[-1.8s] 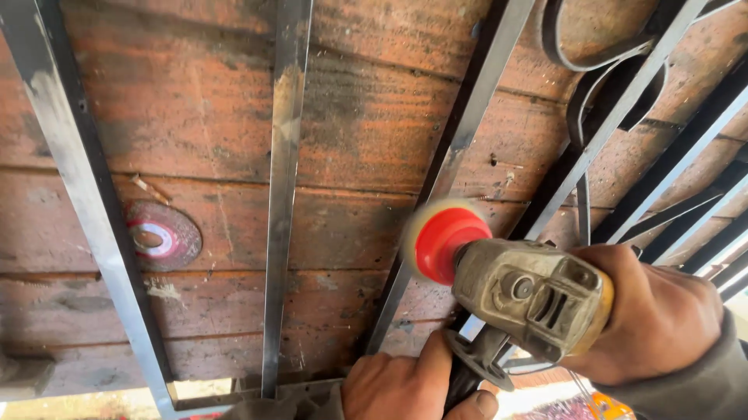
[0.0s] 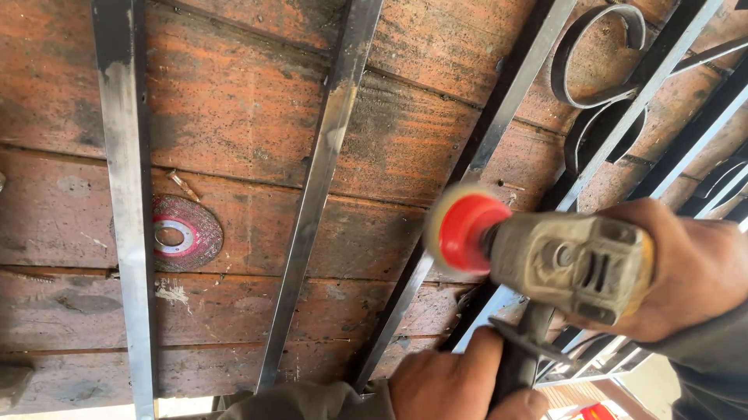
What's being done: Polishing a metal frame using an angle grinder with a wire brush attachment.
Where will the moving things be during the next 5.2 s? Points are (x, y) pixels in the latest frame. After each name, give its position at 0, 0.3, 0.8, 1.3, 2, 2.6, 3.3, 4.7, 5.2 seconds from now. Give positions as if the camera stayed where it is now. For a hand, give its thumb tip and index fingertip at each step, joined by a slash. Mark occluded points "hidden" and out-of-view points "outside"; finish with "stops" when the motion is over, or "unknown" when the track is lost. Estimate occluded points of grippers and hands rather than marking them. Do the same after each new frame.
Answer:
yellow angle grinder with red wire cup brush: (563, 264) (530, 300) (530, 285) (561, 268) (587, 245) (602, 223) (569, 247) (611, 205) (553, 274)
left hand: outside/(494, 381) (505, 397)/(482, 346) (486, 385)/(472, 314) (517, 364)/(500, 300) (531, 345)/(508, 277) (541, 326)/(524, 277) (515, 351)/(497, 303) (547, 353)/(536, 275) (511, 408)/(492, 331)
right hand: (558, 315)/(588, 237) (551, 323)/(574, 252) (543, 303)/(573, 253) (560, 296)/(614, 229) (568, 281)/(636, 216) (582, 260)/(668, 193) (555, 280)/(641, 217) (587, 274)/(658, 201) (559, 321)/(602, 243)

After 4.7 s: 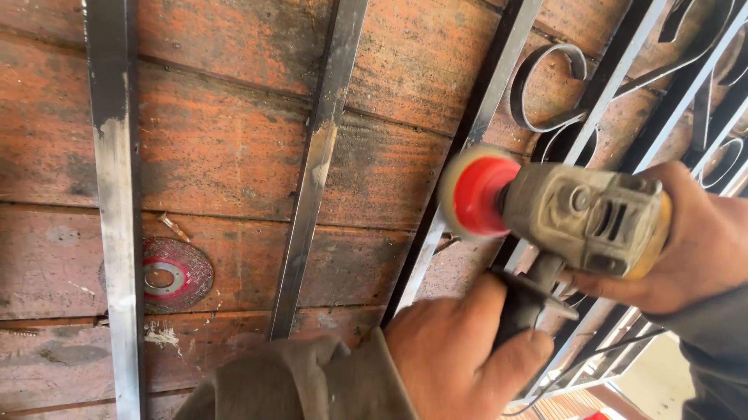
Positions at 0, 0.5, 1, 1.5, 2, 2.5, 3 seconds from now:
yellow angle grinder with red wire cup brush: (581, 217) (537, 285) (564, 238) (520, 283) (520, 301) (481, 388) outside
left hand: (539, 359)/(521, 287) (512, 419)/(486, 345) (525, 401)/(505, 302) outside/(450, 355) outside/(449, 385) outside outside
right hand: (568, 282)/(621, 210) (548, 330)/(578, 252) (550, 296)/(604, 225) (506, 336)/(561, 282) (499, 337)/(559, 288) outside/(522, 379) outside

